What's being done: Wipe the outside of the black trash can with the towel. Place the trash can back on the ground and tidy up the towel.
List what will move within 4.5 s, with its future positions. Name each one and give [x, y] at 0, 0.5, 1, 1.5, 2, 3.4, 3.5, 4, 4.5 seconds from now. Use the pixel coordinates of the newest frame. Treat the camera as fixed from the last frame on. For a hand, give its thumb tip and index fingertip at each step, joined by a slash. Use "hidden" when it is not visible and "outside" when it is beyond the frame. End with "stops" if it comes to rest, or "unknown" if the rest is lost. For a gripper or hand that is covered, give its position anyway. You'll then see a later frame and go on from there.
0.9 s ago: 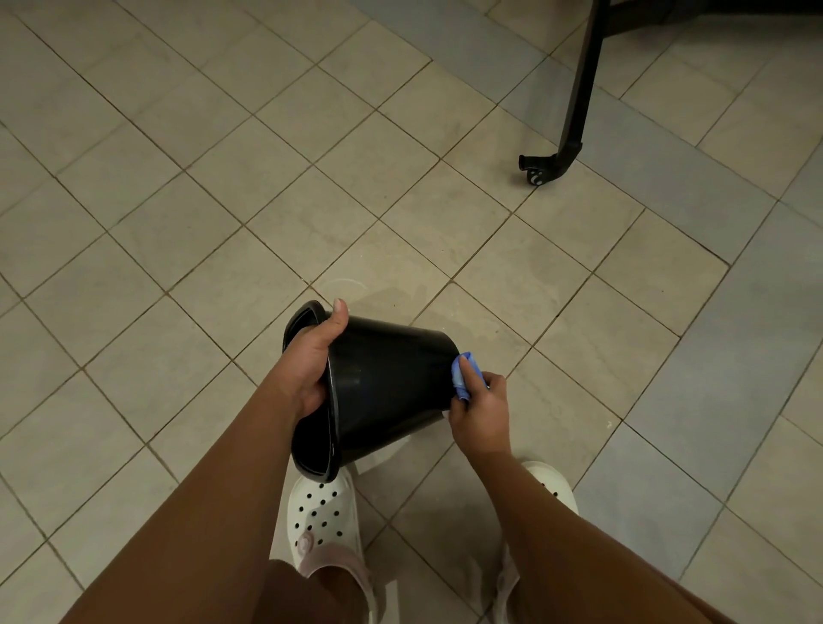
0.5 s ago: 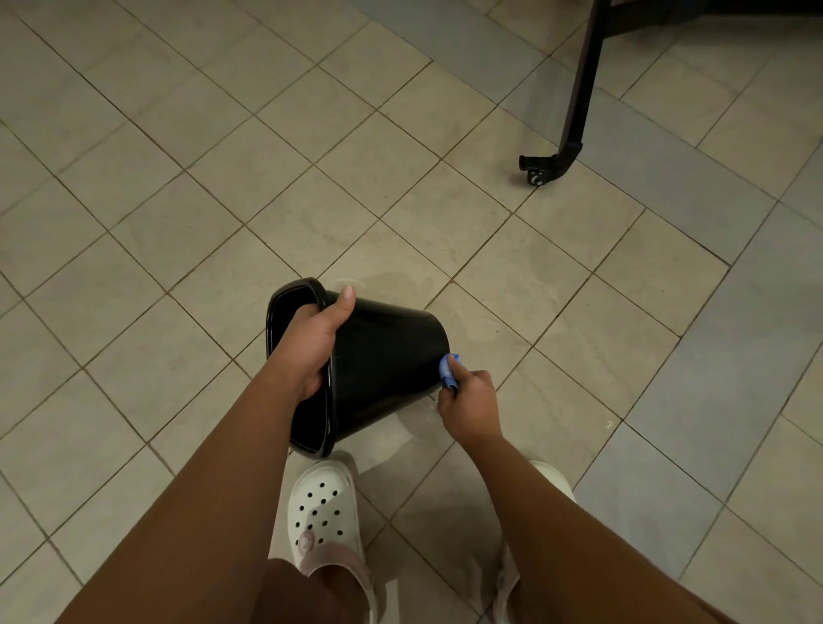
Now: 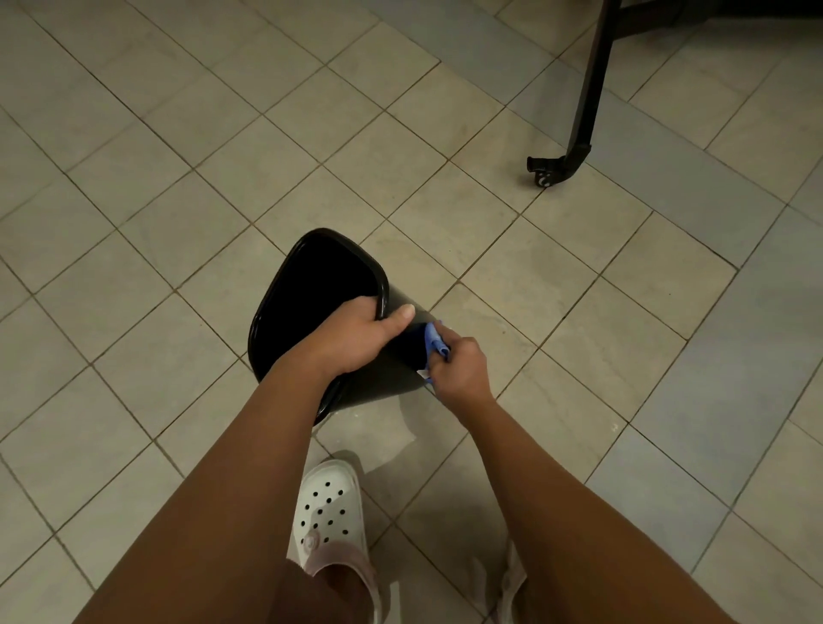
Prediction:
black trash can: [337, 324] [331, 306] [318, 302] [319, 308] [322, 314] [324, 332] stops
blue towel: [435, 344] [424, 343] [401, 374] [414, 374] [450, 349] [488, 345] [494, 351] [485, 359] [476, 317]
left hand: [412, 301]/[404, 311] [399, 313]/[390, 305] [393, 359]/[394, 341] [397, 374]/[391, 344] [383, 413]/[374, 374] [464, 305]/[469, 311] [469, 299]/[478, 313] [486, 360]/[448, 335] [460, 343]/[470, 318]
right hand: [434, 350]/[433, 319] [427, 352]/[427, 320] [396, 377]/[389, 354] [418, 373]/[401, 368] [450, 335]/[448, 325] [510, 328]/[504, 335] [518, 333]/[509, 342] [498, 350]/[497, 344] [491, 328]/[492, 301]

